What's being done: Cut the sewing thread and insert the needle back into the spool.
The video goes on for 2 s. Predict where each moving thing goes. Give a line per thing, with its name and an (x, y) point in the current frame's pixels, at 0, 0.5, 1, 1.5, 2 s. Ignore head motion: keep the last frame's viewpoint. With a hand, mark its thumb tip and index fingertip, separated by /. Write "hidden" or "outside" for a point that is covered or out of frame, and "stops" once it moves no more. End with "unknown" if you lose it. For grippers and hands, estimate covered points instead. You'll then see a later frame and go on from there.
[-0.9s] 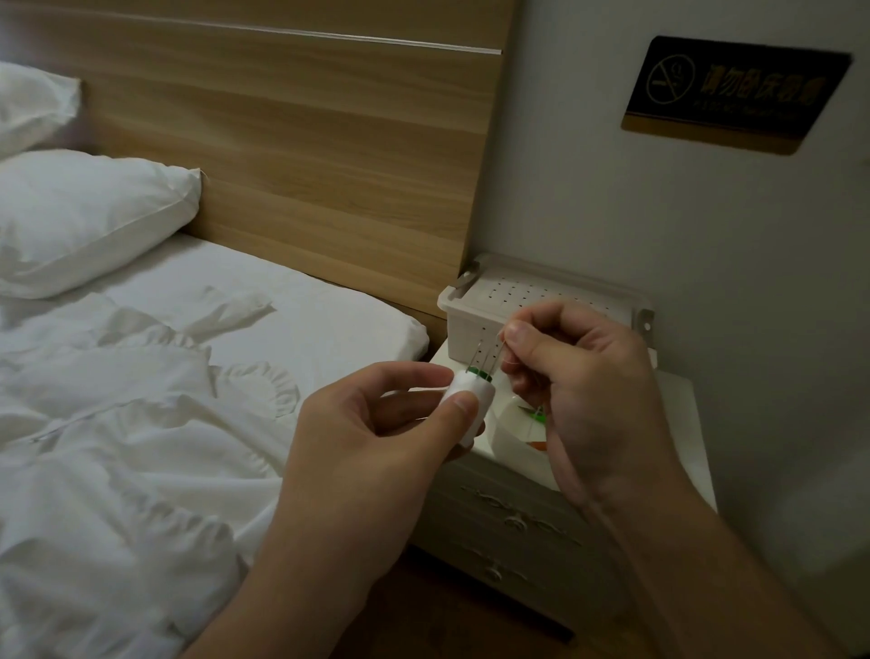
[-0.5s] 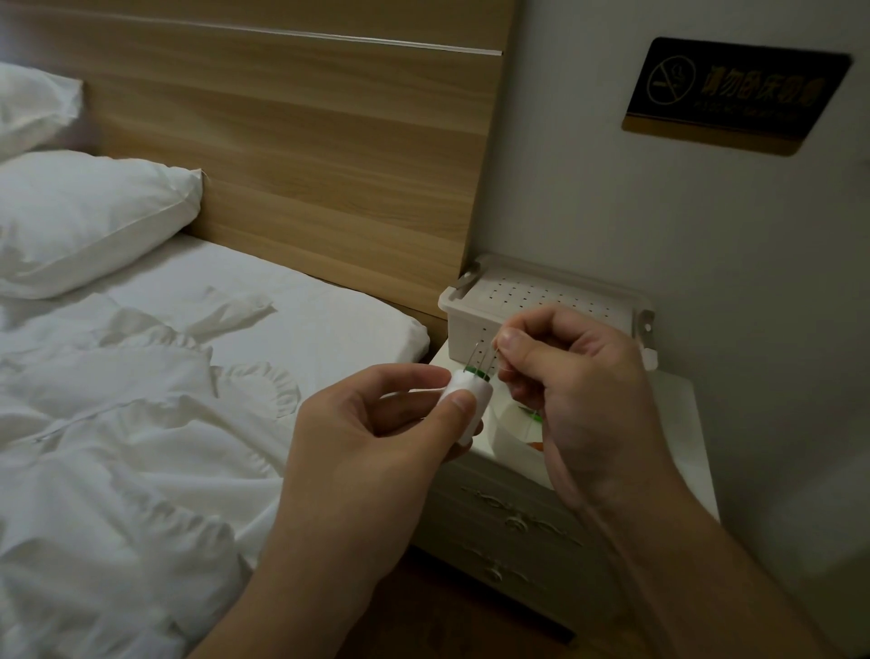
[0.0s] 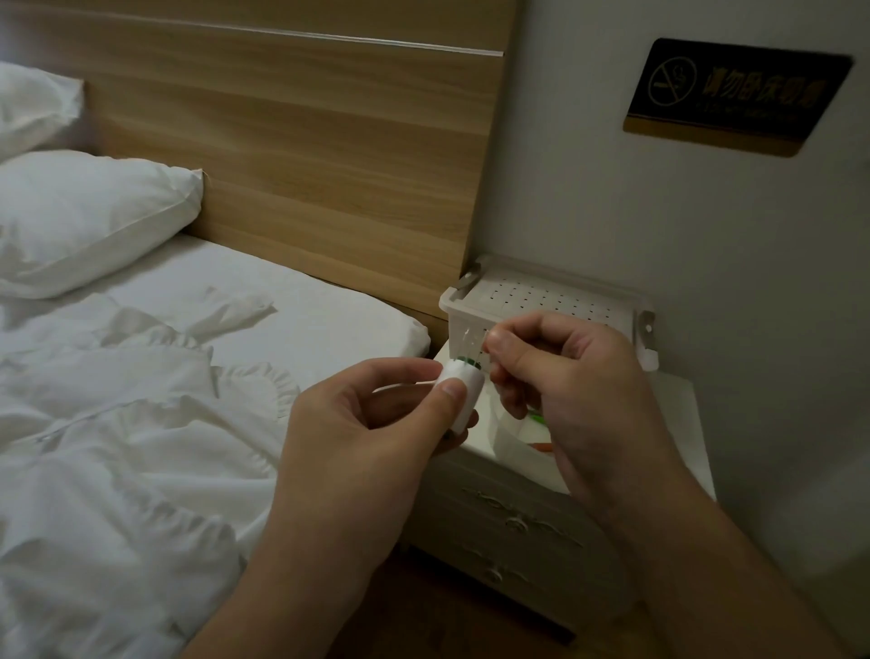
white thread spool with green core: (461, 387) (438, 371) (522, 373) (536, 407) (549, 416)
left hand: (458, 399)/(443, 372) (435, 384)/(424, 357) (524, 385)/(520, 360) (531, 422)/(540, 394) (554, 434)/(554, 422)
right hand: (497, 339)/(483, 350) (546, 343)/(527, 327) (537, 377)/(526, 358) (540, 419)/(538, 398) (567, 468)/(566, 465)

